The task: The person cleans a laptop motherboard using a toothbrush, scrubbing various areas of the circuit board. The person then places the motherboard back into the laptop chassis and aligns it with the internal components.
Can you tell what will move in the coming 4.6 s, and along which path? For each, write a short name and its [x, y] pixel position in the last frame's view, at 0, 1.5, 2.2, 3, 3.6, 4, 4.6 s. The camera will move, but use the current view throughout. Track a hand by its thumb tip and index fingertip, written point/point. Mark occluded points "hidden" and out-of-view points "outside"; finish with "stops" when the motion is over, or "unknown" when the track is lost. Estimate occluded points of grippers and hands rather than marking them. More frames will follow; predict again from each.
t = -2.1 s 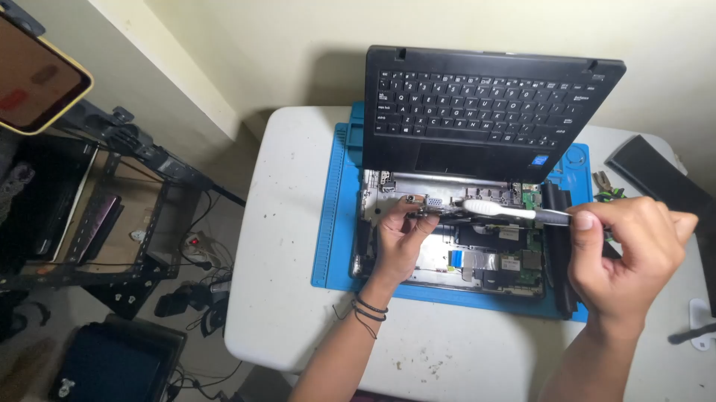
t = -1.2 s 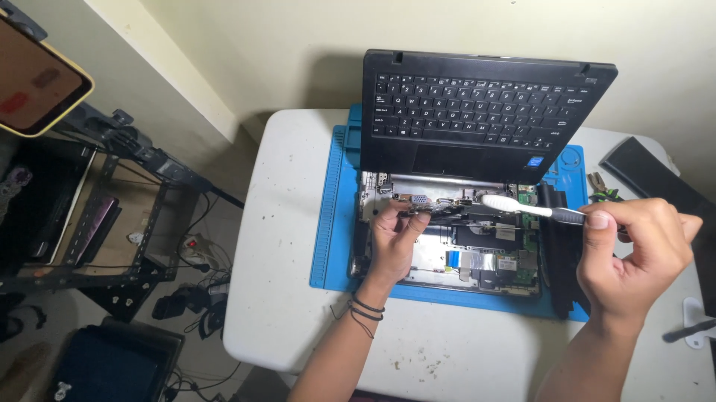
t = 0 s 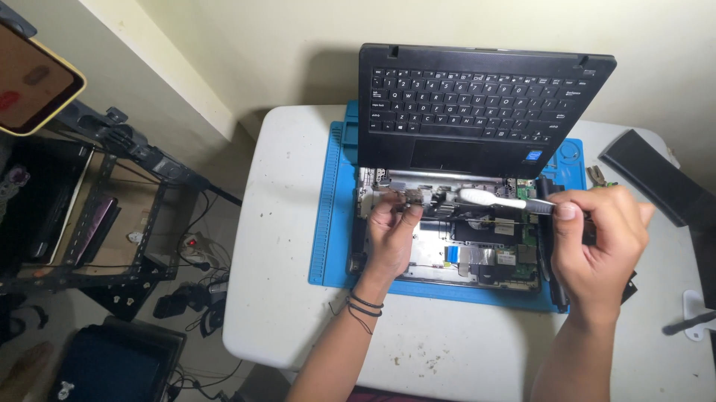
green laptop motherboard: [441, 205] [446, 213] [447, 206] [436, 216] [430, 211] stops
white and gray toothbrush: [535, 207] [498, 170] [535, 182] [517, 256] [520, 228] [455, 199] [441, 206]
left hand: [419, 210]/[411, 199] [390, 195]/[445, 184] [380, 192]/[441, 173] [348, 192]/[421, 173] [351, 188]/[423, 164] [368, 185]/[432, 168] [371, 188]/[434, 170]
right hand: [569, 197]/[552, 210] [509, 184]/[506, 169] [508, 195]/[510, 188] [496, 219]/[490, 220] [504, 242]/[500, 213] [470, 205]/[467, 195] [458, 210]/[456, 202]

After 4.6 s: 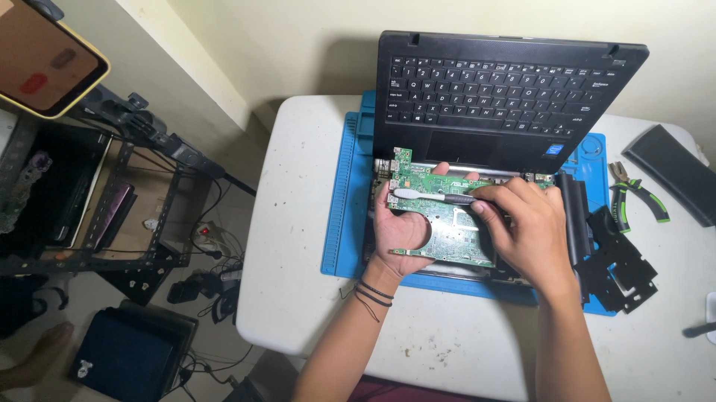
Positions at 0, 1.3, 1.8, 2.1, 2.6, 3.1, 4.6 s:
white and gray toothbrush: [456, 200] [461, 188] [463, 178] [476, 173] [476, 184] [472, 184] [503, 182]
left hand: [385, 180]/[449, 163] [393, 179]/[450, 171] [396, 189]/[438, 182] [400, 185]/[441, 175] [394, 182]/[436, 174] [401, 186]/[445, 168] [390, 182]/[441, 170]
right hand: [474, 204]/[472, 197] [484, 194]/[477, 184] [493, 189]/[478, 178] [505, 187]/[490, 174] [505, 194]/[492, 185] [501, 194]/[488, 183] [539, 191]/[521, 184]

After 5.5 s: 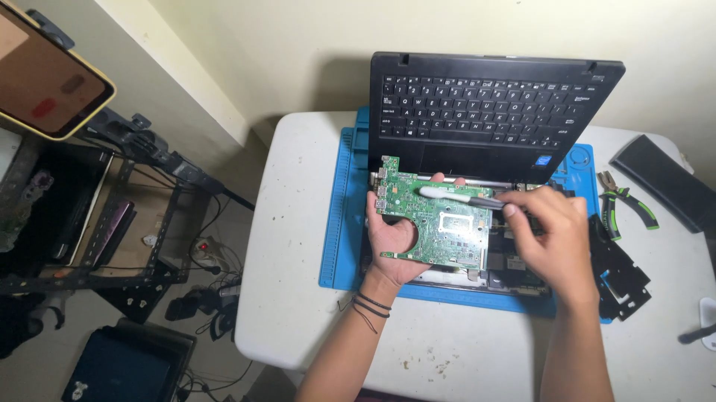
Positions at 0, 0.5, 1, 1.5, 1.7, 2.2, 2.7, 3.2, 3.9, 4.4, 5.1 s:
white and gray toothbrush: [483, 202] [462, 214] [465, 207] [468, 203] [458, 199] [459, 190] [459, 187] [481, 194] [466, 206] [481, 207] [497, 204]
left hand: [373, 190]/[443, 173] [371, 189]/[439, 170] [378, 191]/[443, 172] [375, 188]/[438, 170] [385, 187]/[451, 176] [389, 187]/[432, 202] [382, 188]/[440, 181] [384, 191]/[439, 177] [383, 191]/[446, 175] stops
right hand: [510, 207]/[498, 207] [484, 217]/[476, 212] [490, 210]/[478, 205] [493, 206]/[483, 202] [483, 207]/[472, 198] [485, 199]/[473, 188] [487, 200]/[474, 188] [509, 201]/[496, 199] [494, 209]/[481, 207] [508, 210]/[496, 209] [528, 206]/[514, 212]

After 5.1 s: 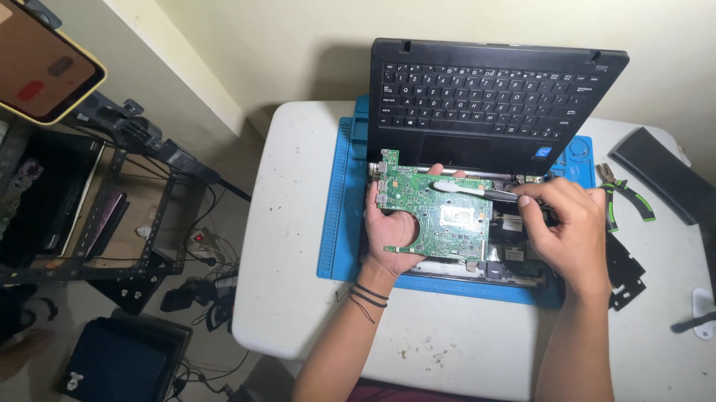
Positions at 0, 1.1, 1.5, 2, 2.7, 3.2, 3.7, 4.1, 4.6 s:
white and gray toothbrush: [497, 195] [494, 184] [480, 181] [465, 180] [509, 192] [506, 194] [502, 186] [483, 198] [458, 211]
left hand: [378, 180]/[442, 164] [379, 183]/[436, 175] [376, 182]/[438, 179] [380, 178]/[443, 179] [367, 179]/[439, 163] [357, 181]/[437, 166] [372, 183]/[438, 174] [371, 179]/[441, 167] [363, 180]/[441, 171]
right hand: [528, 197]/[514, 204] [522, 189]/[509, 189] [504, 190]/[495, 183] [490, 187]/[483, 181] [538, 196]/[526, 202] [534, 196]/[521, 200] [532, 190]/[520, 192] [509, 200]/[500, 202] [478, 209]/[475, 209]

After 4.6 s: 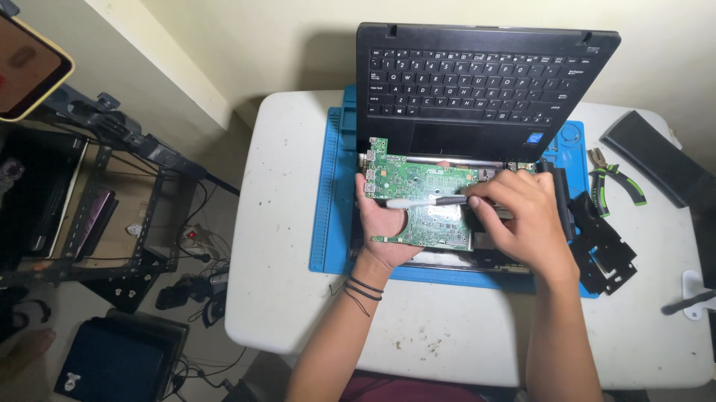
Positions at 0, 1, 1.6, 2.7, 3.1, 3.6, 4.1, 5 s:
white and gray toothbrush: [450, 201] [481, 213] [525, 177] [532, 170] [531, 170] [521, 184] [507, 216] [462, 219]
left hand: [353, 172]/[433, 161] [355, 170]/[428, 156] [357, 170]/[436, 159] [348, 176]/[422, 164] [346, 175]/[431, 162] [343, 176]/[428, 158] [338, 179]/[426, 156] [347, 177]/[438, 159]
right hand: [470, 199]/[467, 199] [505, 205]/[498, 214] [554, 178]/[544, 185] [565, 173]/[555, 184] [560, 173]/[548, 181] [550, 181]/[541, 192] [530, 207]/[526, 214] [484, 209]/[478, 215]

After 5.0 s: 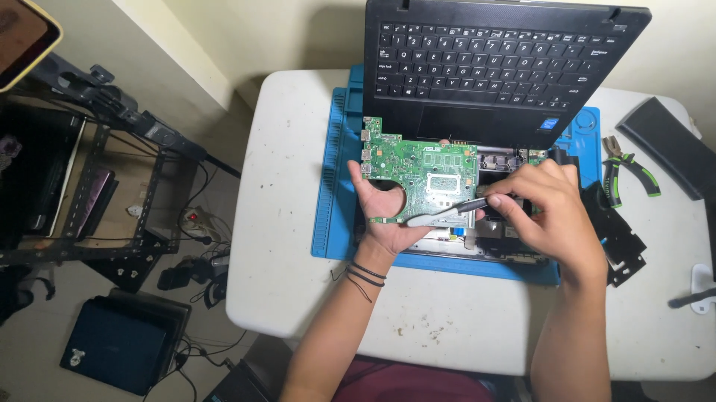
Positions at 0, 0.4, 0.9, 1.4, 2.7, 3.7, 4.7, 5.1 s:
white and gray toothbrush: [469, 205] [452, 205] [435, 206] [487, 199] [468, 185] [511, 189] [514, 199] [529, 191]
left hand: [351, 159]/[446, 142] [353, 157]/[445, 142] [347, 149]/[436, 163] [346, 158]/[449, 140] [352, 157]/[456, 141] [348, 158]/[446, 136] stops
right hand: [493, 195]/[486, 201] [476, 195]/[472, 201] [451, 200]/[455, 198] [510, 192]/[506, 199] [494, 183]/[490, 188] [536, 184]/[533, 192] [539, 193]/[534, 201] [556, 186]/[553, 195]

